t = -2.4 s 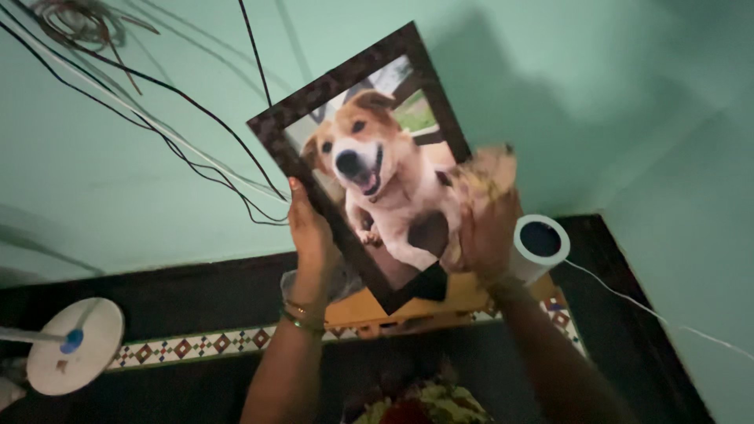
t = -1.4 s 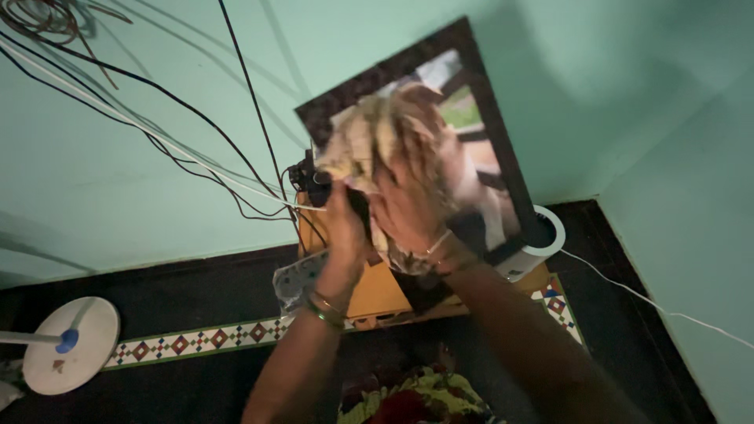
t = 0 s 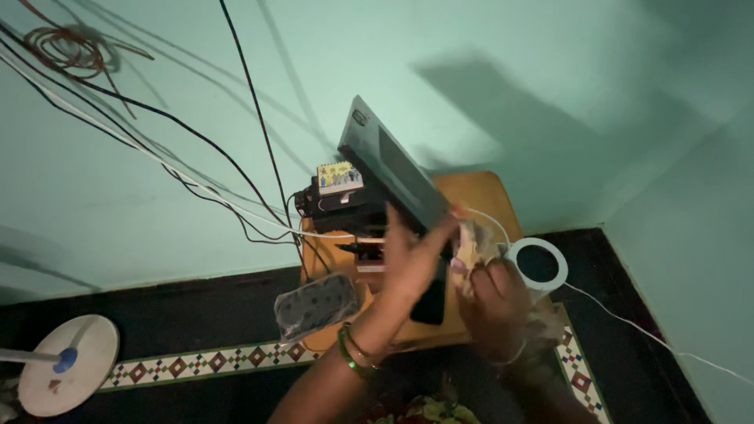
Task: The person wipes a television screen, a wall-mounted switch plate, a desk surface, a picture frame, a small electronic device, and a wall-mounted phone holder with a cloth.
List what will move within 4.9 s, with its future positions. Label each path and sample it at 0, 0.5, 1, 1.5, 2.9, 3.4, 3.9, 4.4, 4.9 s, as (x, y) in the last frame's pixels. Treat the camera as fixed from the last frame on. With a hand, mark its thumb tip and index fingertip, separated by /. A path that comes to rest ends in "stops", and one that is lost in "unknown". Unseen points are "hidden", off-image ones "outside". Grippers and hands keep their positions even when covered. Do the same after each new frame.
framed dog photo: (398, 167) (392, 199) (438, 207) (392, 215) (349, 196) (401, 199) (353, 193) (336, 179) (351, 189)
beige patterned cloth: (477, 250) (549, 178) (348, 166) (441, 163) (468, 230) (298, 185) (355, 235) (410, 313) (409, 250)
left hand: (456, 217)/(433, 192) (358, 224)/(363, 212) (363, 256)/(372, 239) (362, 259)/(365, 250) (319, 238)/(324, 229) (331, 237)/(348, 224) (289, 228)/(316, 224) (269, 218)/(295, 199) (284, 211)/(311, 195)
right hand: (462, 280)/(467, 273) (498, 219)/(535, 191) (349, 200)/(347, 148) (427, 177)/(449, 142) (465, 247)/(479, 226) (309, 216)/(308, 177) (356, 272)/(359, 247) (407, 329)/(405, 309) (419, 268)/(423, 248)

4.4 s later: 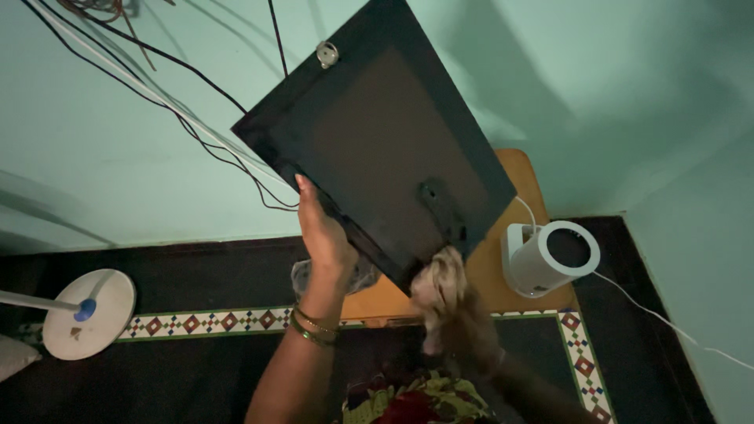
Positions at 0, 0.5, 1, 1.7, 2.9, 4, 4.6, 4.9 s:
framed dog photo: (375, 144) (390, 155) (378, 140) (493, 73) (556, 65) (488, 123) (490, 129) (484, 128)
beige patterned cloth: (439, 289) (443, 224) (457, 263) (503, 235) (601, 136) (532, 168) (532, 175) (527, 181)
left hand: (304, 181)/(327, 164) (320, 174)/(345, 160) (318, 164)/(345, 156) (530, 116)/(483, 65) (458, 128)/(473, 134) (434, 157)/(439, 159) (438, 143)/(445, 144) (435, 141)/(441, 142)
right hand: (436, 305)/(435, 284) (452, 244)/(458, 224) (472, 264)/(476, 246) (527, 171)/(549, 157) (609, 90)/(608, 82) (533, 141)/(527, 134) (529, 149)/(524, 141) (526, 156)/(526, 150)

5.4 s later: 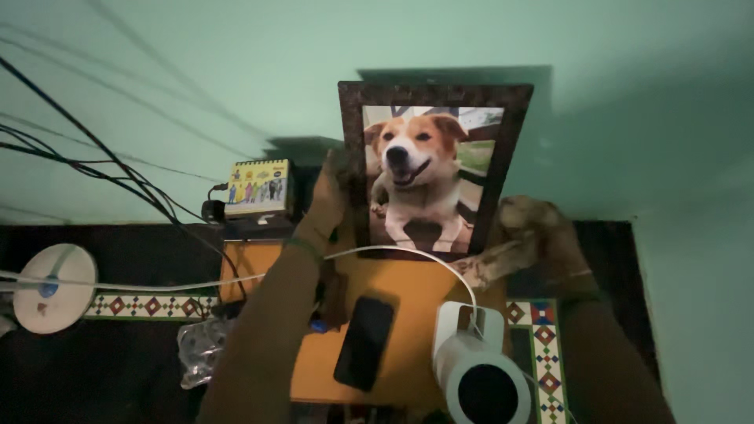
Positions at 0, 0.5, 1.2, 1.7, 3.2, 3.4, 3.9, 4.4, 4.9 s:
beige patterned cloth: (507, 247) (486, 267) (483, 281) (509, 272) (375, 306) (389, 289) (383, 293) (389, 337) (387, 316)
black smartphone: (364, 343) (364, 343) (364, 343) (364, 343) (372, 329) (368, 336) (361, 345) (361, 347) (366, 337)
left hand: (345, 157)/(358, 149) (408, 318)/(404, 291) (420, 278)/(427, 259) (420, 272)/(421, 253) (363, 386)/(360, 349) (359, 388)/(353, 347) (356, 410)/(344, 362) (354, 414)/(346, 360) (371, 397)/(354, 351)
right hand: (531, 209)/(512, 201) (486, 196)/(495, 188) (482, 308)/(474, 273) (502, 282)/(503, 262) (362, 314)/(378, 287) (371, 281)/(394, 264) (380, 309)/(388, 278) (382, 354)/(394, 328) (384, 324)/(390, 297)

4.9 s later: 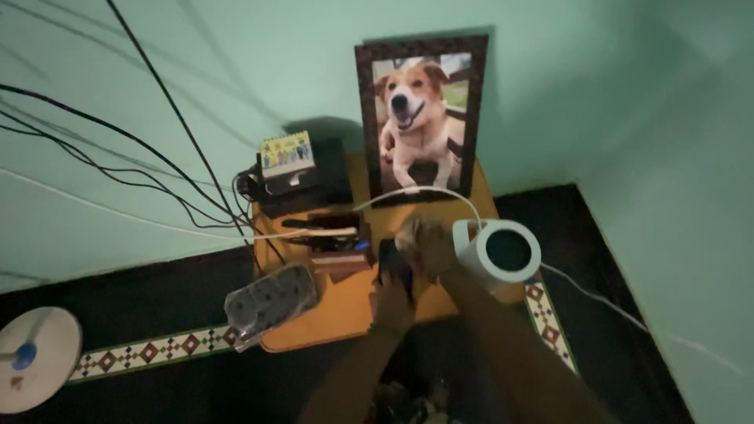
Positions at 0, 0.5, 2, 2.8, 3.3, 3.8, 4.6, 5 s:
beige patterned cloth: (412, 236) (412, 208) (531, 215) (481, 258) (538, 280) (523, 293) (513, 211) (483, 191)
left hand: (414, 301)/(391, 269) (424, 292)/(393, 263) (521, 290)/(480, 234) (503, 279)/(490, 258) (550, 296)/(508, 226) (542, 280)/(505, 217) (542, 268)/(508, 211) (542, 272)/(504, 218)
right hand: (411, 244)/(411, 220) (397, 221)/(411, 196) (530, 216)/(524, 208) (483, 284)/(478, 242) (555, 278)/(536, 271) (518, 292)/(532, 277) (511, 229)/(512, 225) (489, 202)/(491, 197)

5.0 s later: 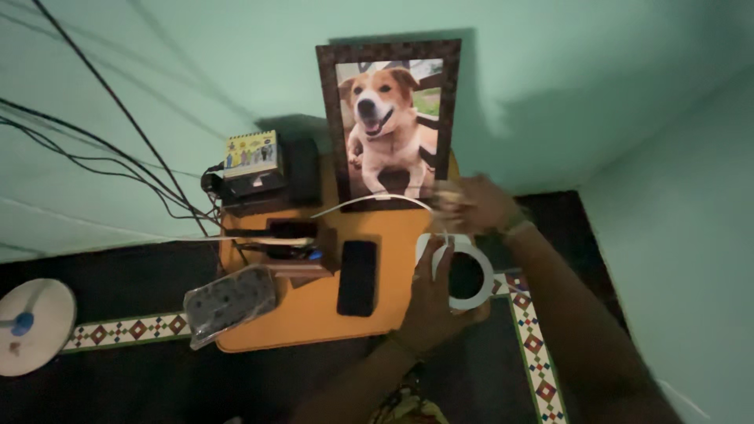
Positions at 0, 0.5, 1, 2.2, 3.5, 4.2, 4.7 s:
beige patterned cloth: (448, 206) (384, 281) (360, 323) (319, 230) (276, 287) (272, 263) (246, 297)
brown wooden organizer with pens and remote: (297, 249) (297, 249) (297, 249) (292, 254) (287, 242) (275, 227) (233, 243)
left hand: (484, 307)/(445, 248) (382, 388)/(365, 337) (279, 324)/(253, 304) (289, 277)/(255, 242) (260, 249)/(267, 229) (267, 266)/(255, 252) (226, 280)/(185, 247)
right hand: (452, 219)/(457, 213) (375, 260)/(372, 247) (356, 271)/(350, 243) (328, 202)/(317, 193) (288, 279)/(292, 267) (271, 278)/(277, 255) (255, 284)/(241, 283)

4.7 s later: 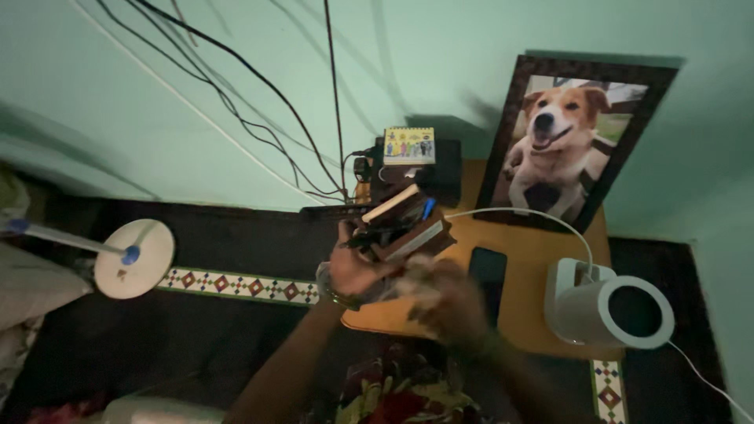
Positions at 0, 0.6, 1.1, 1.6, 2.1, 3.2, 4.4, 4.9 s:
beige patterned cloth: (422, 283) (412, 287) (430, 221) (453, 256) (445, 246) (414, 306) (416, 297) (379, 239)
brown wooden organizer with pens and remote: (406, 230) (363, 262) (370, 286) (351, 308) (329, 320) (441, 237) stops
plastic-wrapped gray dotted case: (325, 280) (325, 280) (325, 280) (325, 280) (325, 280) (325, 280) (346, 275) (313, 245)
left hand: (400, 263)/(367, 225) (363, 298)/(326, 250) (361, 331)/(336, 262) (351, 353)/(321, 285) (278, 335)/(302, 318) (435, 265)/(416, 219) (337, 303)/(335, 286) (295, 273)/(301, 265)
right hand: (433, 273)/(419, 269) (423, 268)/(427, 241) (414, 205)/(402, 183) (434, 224)/(447, 239) (409, 253)/(421, 243) (414, 310)/(410, 302) (407, 316)/(406, 297) (354, 277)/(351, 260)

